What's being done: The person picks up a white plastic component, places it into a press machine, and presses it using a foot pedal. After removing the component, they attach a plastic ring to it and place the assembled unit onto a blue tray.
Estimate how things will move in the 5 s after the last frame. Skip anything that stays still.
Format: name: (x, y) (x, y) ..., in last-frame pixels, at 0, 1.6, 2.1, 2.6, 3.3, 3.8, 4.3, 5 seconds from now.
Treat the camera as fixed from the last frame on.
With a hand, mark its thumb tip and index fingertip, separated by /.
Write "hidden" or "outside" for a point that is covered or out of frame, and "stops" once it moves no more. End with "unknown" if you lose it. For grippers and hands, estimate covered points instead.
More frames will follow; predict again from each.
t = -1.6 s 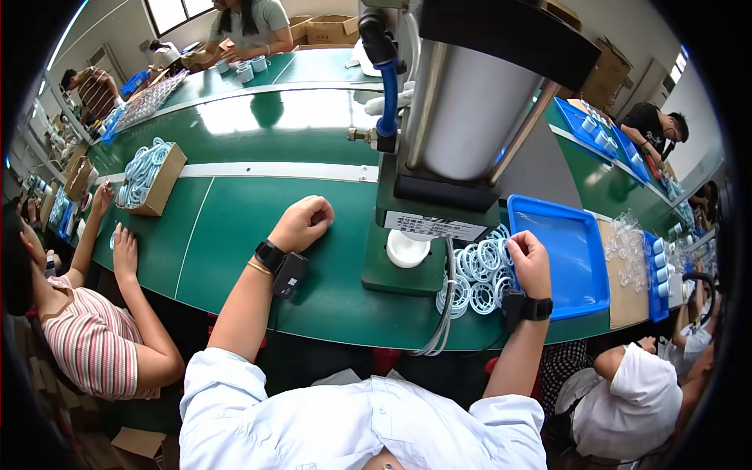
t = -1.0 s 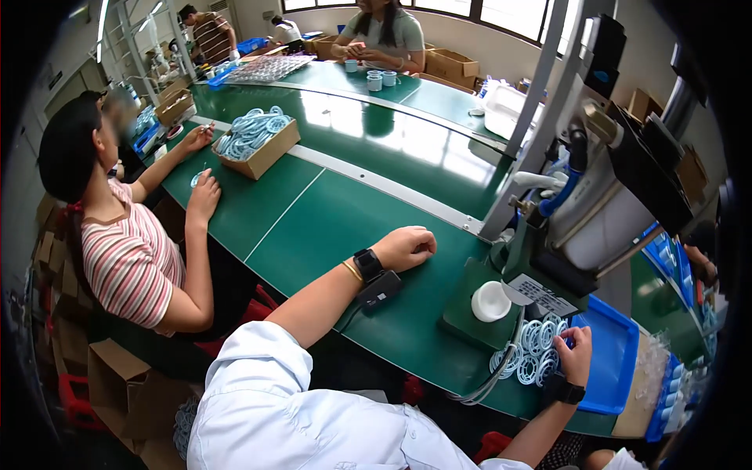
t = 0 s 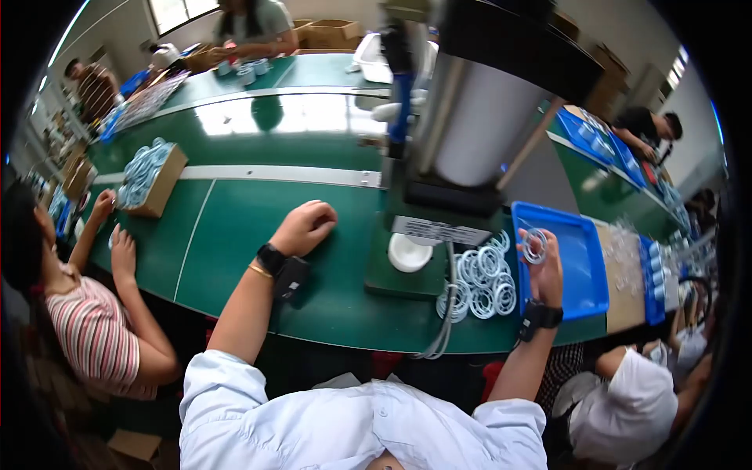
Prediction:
light blue plastic ring: (535, 246) (525, 252) (532, 251) (537, 249) (529, 252) (526, 253) stops
right hand: (552, 241)/(537, 230) (508, 259)/(528, 229) (522, 254)/(533, 237) (526, 252)/(536, 232) (519, 256)/(531, 234) stops

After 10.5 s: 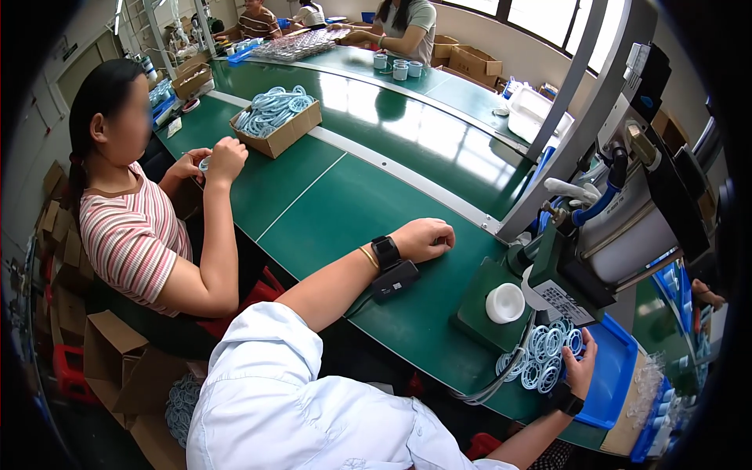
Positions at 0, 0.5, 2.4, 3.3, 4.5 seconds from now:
light blue plastic ring: (576, 343) (577, 342) (573, 341) (562, 346) (587, 356)
right hand: (565, 348)/(584, 330) (567, 346)/(584, 329) (564, 347)/(573, 344) (554, 356)/(565, 350) (595, 342)/(589, 343)

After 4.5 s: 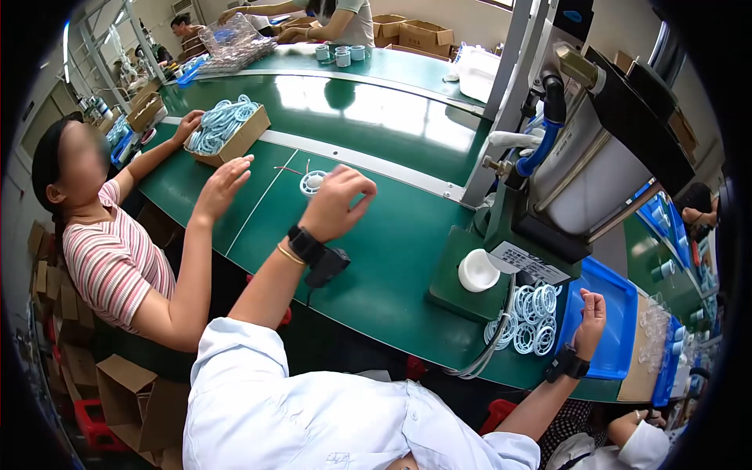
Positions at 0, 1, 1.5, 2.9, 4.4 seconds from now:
light blue plastic ring: (584, 308) (581, 296) (543, 298) (491, 267) (638, 305)
white cylindrical plastic component with wires: (314, 184) (455, 242) (481, 269) (483, 273) (632, 306)
left hand: (368, 195)/(370, 193) (453, 270)/(456, 235) (473, 287)/(482, 248) (405, 228)/(408, 217) (414, 226)/(417, 218)
right hand: (589, 293)/(583, 295) (582, 289)/(582, 277) (541, 297)/(539, 284) (472, 272)/(487, 242) (565, 291)/(562, 292)

